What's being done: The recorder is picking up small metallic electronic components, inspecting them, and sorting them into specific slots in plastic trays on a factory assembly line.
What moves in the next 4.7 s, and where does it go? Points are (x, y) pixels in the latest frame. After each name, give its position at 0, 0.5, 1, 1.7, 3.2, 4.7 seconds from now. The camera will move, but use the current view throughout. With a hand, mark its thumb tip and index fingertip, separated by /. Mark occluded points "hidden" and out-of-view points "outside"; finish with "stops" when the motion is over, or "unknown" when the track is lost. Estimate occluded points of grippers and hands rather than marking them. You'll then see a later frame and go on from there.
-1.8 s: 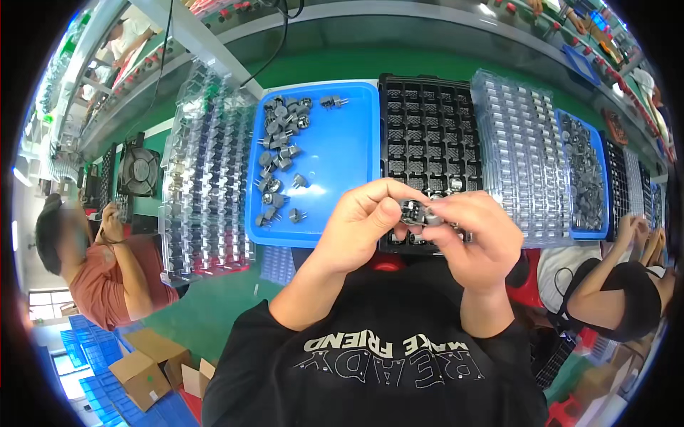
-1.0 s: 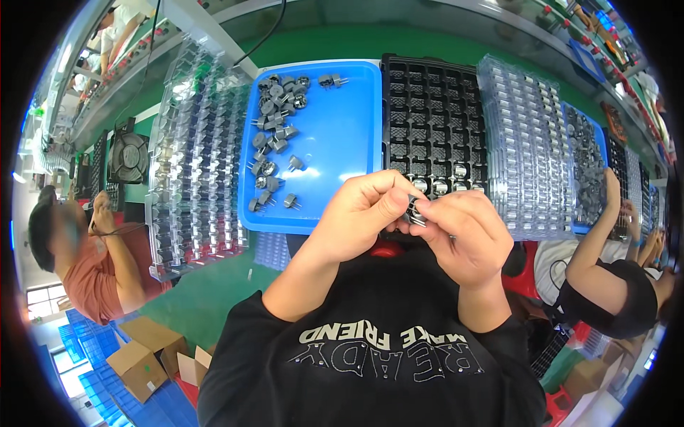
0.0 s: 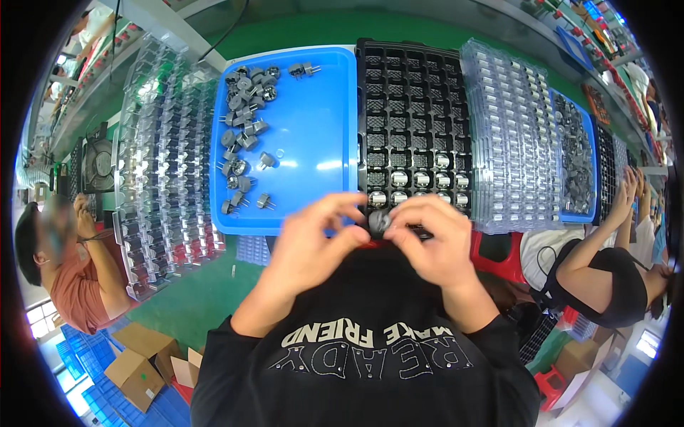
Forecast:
gray pinned component: (379, 221) (403, 187) (421, 159) stops
gray pinned component: (264, 202) (264, 202) (294, 177) (326, 172) (381, 203) (421, 198)
left hand: (362, 232)/(354, 206) (263, 191)/(262, 181) (296, 184)/(298, 163) (314, 180)/(331, 150) (380, 209)/(393, 178) (300, 172)/(286, 143)
right hand: (391, 227)/(401, 222) (427, 168)/(425, 160) (551, 215)/(561, 213) (558, 222)/(559, 216) (412, 215)/(411, 190) (435, 200)/(441, 199)

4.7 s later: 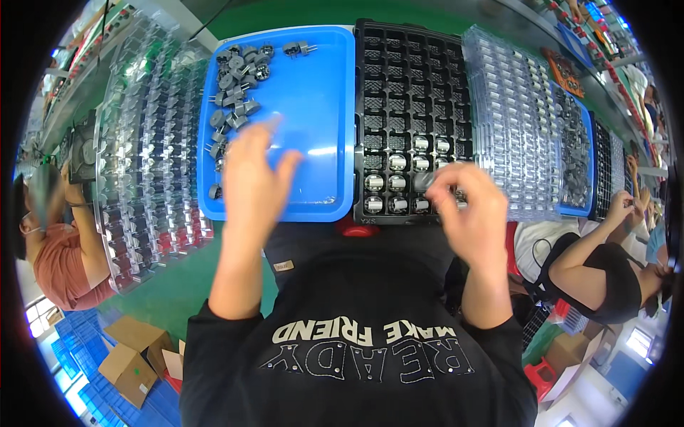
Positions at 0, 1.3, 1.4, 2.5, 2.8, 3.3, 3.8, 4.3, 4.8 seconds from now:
gray pinned component: (424, 181) (399, 141) stops
gray pinned component: hidden (308, 161) (306, 157) (353, 178) (353, 181) (375, 187) (375, 179) (375, 171) (375, 163)
left hand: (293, 154)/(279, 123) (290, 158)/(309, 147) (286, 154)/(305, 143) (343, 192)/(348, 144) (340, 193)/(345, 145) (360, 196)/(358, 161) (267, 115)/(263, 95) (271, 116)/(272, 97) (288, 165)/(284, 130)
right hand: (435, 185)/(443, 184) (545, 132)/(546, 128) (545, 131)/(546, 127) (353, 204)/(371, 171) (351, 205)/(369, 172) (396, 185)/(403, 181) (378, 170)/(373, 164) (387, 165)/(385, 156) (544, 31)/(534, 31)

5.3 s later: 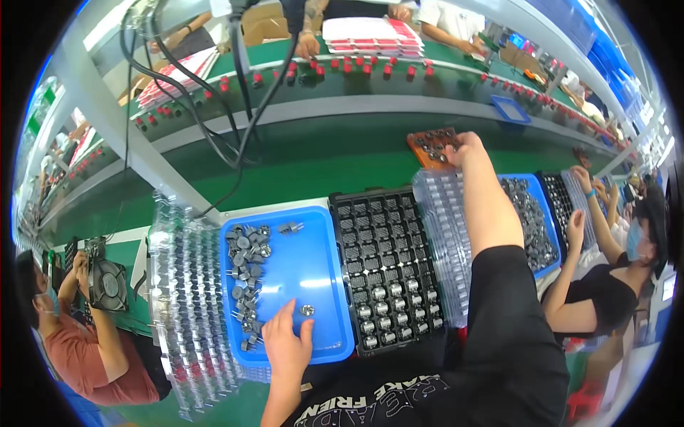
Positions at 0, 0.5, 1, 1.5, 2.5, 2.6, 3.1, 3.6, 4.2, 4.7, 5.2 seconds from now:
orange slotted tray: (434, 147) (425, 149) (417, 137) (382, 129) (308, 307) (307, 319) (344, 207) (363, 97) (360, 82) (370, 83) (370, 83)
batch of gray pinned components: (434, 145) (426, 147) (417, 133) (380, 123) hidden hidden hidden hidden hidden hidden hidden
left hand: (310, 325)/(292, 304) (307, 324)/(292, 305) (304, 322)/(290, 307) (316, 312)/(305, 308) (295, 274)/(265, 248) (297, 255)/(281, 228) (303, 323)/(285, 301) (301, 335)/(287, 317) (304, 335)/(290, 317) (299, 324)/(294, 314) (279, 317)/(269, 305)
right hand: (456, 135)/(452, 135) (450, 135)/(446, 134) (437, 137)/(431, 134) (411, 124)/(404, 117) (331, 250)/(334, 236) (329, 258)/(329, 244) (379, 160)/(370, 159) (386, 92)/(384, 92) (372, 74)/(368, 73) (422, 80)/(415, 81) (509, 265)/(513, 256)

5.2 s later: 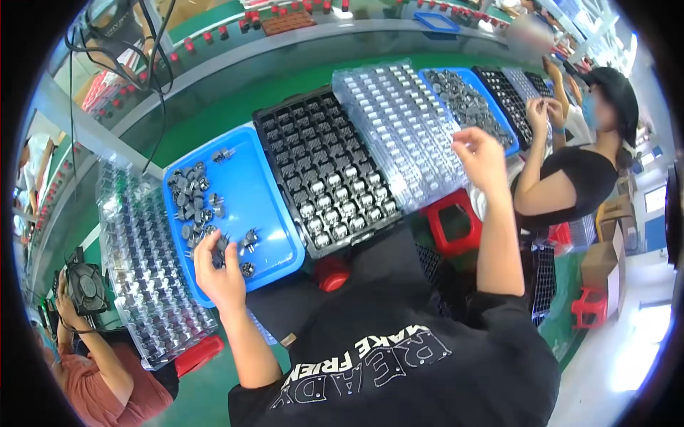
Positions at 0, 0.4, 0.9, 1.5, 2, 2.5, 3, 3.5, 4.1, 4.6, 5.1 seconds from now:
gray pinned component: (219, 250) (229, 250) (240, 230) (284, 227) (289, 228) (295, 230) (311, 249) (305, 222) (299, 195) stops
gray pinned component: hidden hidden hidden hidden hidden hidden hidden hidden (228, 223) (232, 230) (291, 213)
left hand: (229, 247)/(215, 235) (234, 259)/(224, 232) (232, 238)/(235, 212) (272, 235)/(283, 212) (285, 234)/(287, 211) (289, 235)/(293, 217) (314, 257)/(303, 241) (256, 238)/(247, 222) (232, 223)/(224, 202) (229, 227)/(222, 208) (285, 219)/(282, 201)
right hand: (453, 141)/(456, 133) (426, 107)/(437, 104) (438, 108)/(434, 101) (301, 224)/(297, 201) (296, 241)/(291, 212) (301, 245)/(300, 217) (321, 250)/(323, 240) (311, 202)/(303, 194) (469, 161)/(475, 154) (478, 163)/(474, 159) (416, 159)/(408, 153)

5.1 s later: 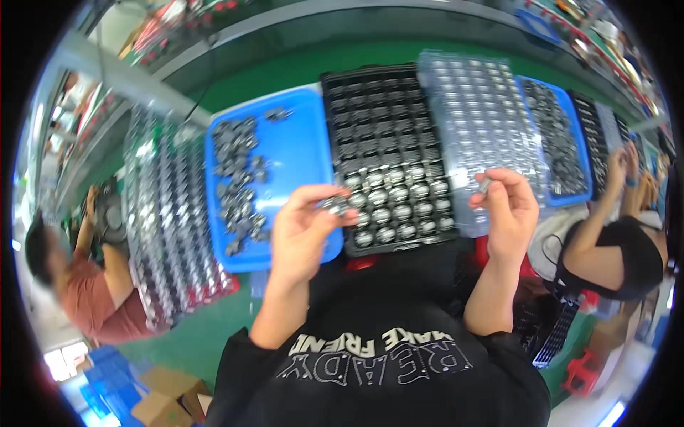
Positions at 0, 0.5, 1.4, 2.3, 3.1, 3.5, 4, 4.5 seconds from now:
gray pinned component: (338, 206) (336, 212) (340, 234) hidden hidden hidden hidden hidden
gray pinned component: hidden hidden hidden hidden (274, 232) (268, 213) (276, 218) (297, 237)
small silver metal cylinder: (484, 186) (373, 225) hidden hidden hidden hidden hidden hidden
left hand: (329, 213)/(332, 189) (323, 218)/(336, 192) (336, 241)/(331, 233) (294, 224)/(289, 204) (291, 228)/(282, 212) (271, 219)/(270, 197) (268, 227)/(279, 201) (298, 251)/(283, 209)
right hand: (492, 183)/(486, 174) (370, 235)/(376, 208) (340, 244)/(354, 217) (379, 165)/(373, 159) (474, 64)/(486, 63) (480, 65)/(480, 63) (392, 179)/(385, 159) (313, 248)/(308, 222)

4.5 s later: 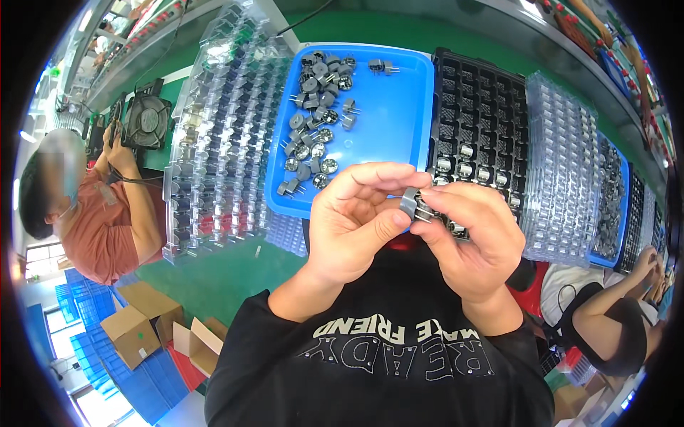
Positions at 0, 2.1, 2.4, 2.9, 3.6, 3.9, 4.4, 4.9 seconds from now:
gray pinned component: (414, 204) (466, 151) stops
gray pinned component: hidden hidden (319, 168) (388, 157) (427, 212) (421, 213) (432, 197) (476, 167)
left hand: (405, 219)/(400, 167) (326, 194)/(325, 181) (326, 176)/(322, 166) (379, 162)/(391, 132) (409, 208)/(434, 200) (408, 210)/(430, 195) (428, 218)/(426, 184) (372, 206)/(374, 191)
right hand: (415, 220)/(432, 192) (581, 126)/(593, 130) (580, 135)/(584, 133) (564, 135)/(560, 123) (426, 230)/(441, 201) (419, 236)/(435, 203) (453, 202)/(460, 197) (493, 158)/(496, 155)

